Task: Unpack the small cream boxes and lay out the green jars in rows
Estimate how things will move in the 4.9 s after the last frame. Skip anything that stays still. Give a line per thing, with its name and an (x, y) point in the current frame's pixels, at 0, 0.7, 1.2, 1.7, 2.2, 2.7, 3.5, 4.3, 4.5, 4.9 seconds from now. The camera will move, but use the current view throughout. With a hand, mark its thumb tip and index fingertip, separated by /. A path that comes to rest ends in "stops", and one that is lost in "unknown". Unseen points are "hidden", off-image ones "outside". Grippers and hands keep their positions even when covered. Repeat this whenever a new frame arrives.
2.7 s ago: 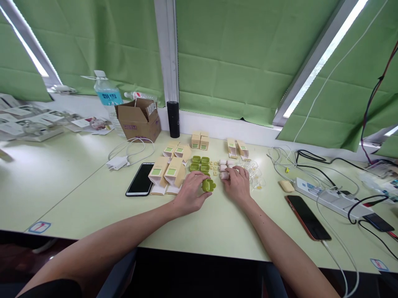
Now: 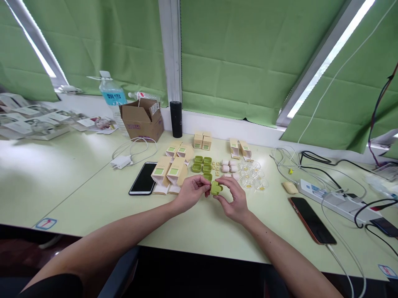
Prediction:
green square jar cap: (216, 189) (218, 185) (215, 185) (216, 185) (215, 187) (215, 189) (212, 194) (210, 196) (211, 197) (210, 191)
small yellow plastic clip: hidden hidden hidden (214, 183) (214, 185) (214, 187) hidden (218, 173) (216, 172) (214, 172)
left hand: (214, 186)/(209, 187) (211, 185)/(210, 174) (214, 193)/(213, 181) (214, 188)/(208, 188) (210, 189)/(207, 185) (214, 196)/(216, 183) (215, 202)/(216, 190) (209, 204)/(212, 193) (209, 201)/(212, 197) (206, 194)/(206, 198)
right hand: (217, 194)/(216, 182) (218, 191)/(217, 177) (216, 191)/(217, 182) (215, 192)/(217, 182) (213, 193)/(214, 186) (215, 194)/(213, 190) (217, 194)/(213, 195) (221, 174)/(221, 178) (220, 172)/(218, 175) (218, 171)/(215, 175)

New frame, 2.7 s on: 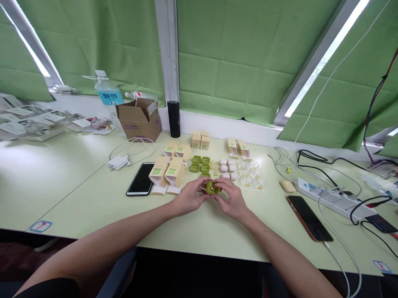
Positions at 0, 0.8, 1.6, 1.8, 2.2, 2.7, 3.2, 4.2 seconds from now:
green square jar cap: (213, 189) (210, 193) (208, 195) (209, 196) (208, 191) (195, 175) stops
small yellow plastic clip: (212, 187) hidden (216, 173) (214, 171) (212, 172) (212, 172) (216, 173) (216, 173)
left hand: (213, 196)/(214, 182) (213, 202)/(214, 189) (207, 203)/(210, 193) (207, 201)/(211, 197) (204, 194)/(204, 198) (191, 178)/(191, 185) stops
right hand: (213, 194)/(211, 189) (215, 193)/(211, 194) (219, 174)/(219, 177) (218, 171)/(217, 174) (216, 171)/(213, 175) (216, 172)/(215, 176) (221, 180)/(220, 182) (210, 191)/(208, 191)

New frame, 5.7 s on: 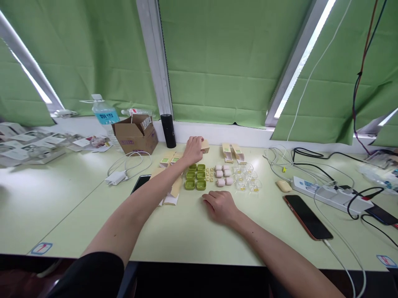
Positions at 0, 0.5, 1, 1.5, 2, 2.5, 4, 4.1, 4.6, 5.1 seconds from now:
small cream box: (204, 147) (202, 198) (203, 202) (203, 198) (200, 200) (200, 200) (202, 200) (202, 200) (200, 191) (203, 192)
left hand: (202, 152)/(203, 143) (204, 204)/(200, 190) (203, 212)/(205, 194) (200, 205)/(202, 190) (197, 206)/(204, 191) (200, 206)/(203, 192) (199, 204)/(207, 193) (198, 204)/(206, 193) (199, 199)/(197, 185) (196, 199)/(203, 190)
right hand: (207, 200)/(205, 201) (202, 221)/(209, 224) (205, 217)/(212, 222) (214, 197)/(213, 189) (209, 204)/(207, 186) (208, 202)/(207, 186) (210, 204)/(207, 185) (210, 205)/(207, 185) (219, 183)/(223, 174) (220, 187)/(215, 188)

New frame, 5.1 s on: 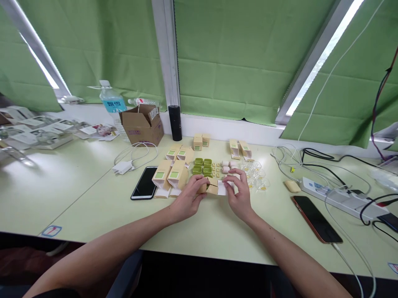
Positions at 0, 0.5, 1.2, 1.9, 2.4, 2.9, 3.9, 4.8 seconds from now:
small cream box: (210, 186) (210, 186) (208, 186) (203, 182) (194, 172) (205, 175) (215, 181) (215, 181)
green square jar cap: hidden hidden (210, 188) (225, 179) (216, 194) (214, 199) stops
clear plastic jar body: hidden hidden hidden (219, 183) (214, 202) (212, 205) stops
left hand: (202, 193)/(210, 185) (201, 193)/(211, 176) (200, 192)/(212, 177) (198, 189)/(209, 173) (192, 173)/(192, 159) (195, 174)/(201, 170) (204, 190)/(203, 174) (205, 196)/(205, 179)
right hand: (228, 183)/(222, 183) (227, 186)/(218, 184) (212, 192)/(216, 196) (230, 177)/(229, 181) (217, 188)/(218, 192) (217, 190)/(215, 180) (218, 185)/(220, 180) (217, 187)/(220, 177)

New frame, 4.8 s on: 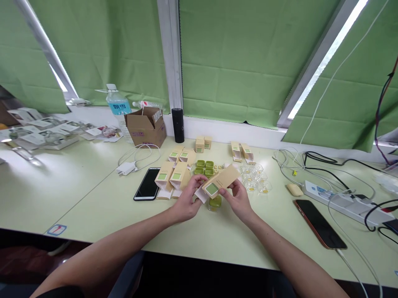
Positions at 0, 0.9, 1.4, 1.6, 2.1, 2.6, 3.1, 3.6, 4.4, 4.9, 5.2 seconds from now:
small cream box: (217, 183) (215, 181) (217, 182) (219, 184) (218, 182) (222, 147) (224, 150) (226, 150) stops
green square jar cap: (215, 201) (215, 201) (215, 201) (215, 201) (215, 201) (215, 201) (215, 201) (215, 201) (214, 201) (217, 195) (222, 186)
clear plastic jar body: (214, 208) (214, 208) (214, 208) (214, 208) (214, 208) (214, 208) (214, 208) (214, 208) (214, 204) (215, 202) (215, 197)
left hand: (207, 198)/(207, 181) (209, 195)/(208, 178) (208, 192)/(209, 177) (209, 193)/(211, 185) (211, 184)/(204, 192) (219, 146)/(217, 153) (223, 145)/(221, 153) (227, 146)/(224, 147) (211, 211)/(216, 189) (215, 205)/(215, 186) (216, 203)/(217, 181)
right hand: (219, 189)/(221, 179) (220, 186)/(217, 181) (223, 183)/(222, 179) (224, 184)/(224, 179) (227, 182)/(225, 177) (233, 179)/(229, 183) (231, 181)/(227, 184) (230, 182)/(226, 185) (216, 201)/(216, 201) (219, 191)/(220, 193) (226, 181)/(227, 185)

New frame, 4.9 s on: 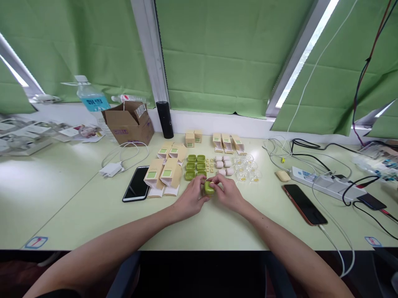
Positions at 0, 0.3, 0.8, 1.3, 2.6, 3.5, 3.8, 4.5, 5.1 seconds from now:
green square jar cap: (209, 188) (213, 179) (199, 172) (198, 171) (197, 178) (197, 182) stops
clear plastic jar body: (208, 195) (208, 190) (209, 191) (233, 193) (257, 187) stops
pale pink rounded insert: hidden hidden (198, 177) (198, 176) hidden (204, 185) (204, 185) (203, 182) (207, 181)
left hand: (208, 198)/(207, 179) (210, 196)/(209, 175) (202, 179)/(198, 167) (200, 178)/(196, 168) (208, 184)/(197, 182) (203, 184)/(207, 176) (203, 184)/(206, 178) (198, 178)/(205, 178) (207, 186)/(206, 177)
right hand: (211, 184)/(212, 186) (218, 174)/(219, 177) (211, 187)/(210, 185) (241, 195)/(239, 200) (205, 183)/(198, 180) (204, 189)/(200, 178) (204, 189)/(199, 178) (202, 185)/(197, 176) (207, 183)/(204, 177)

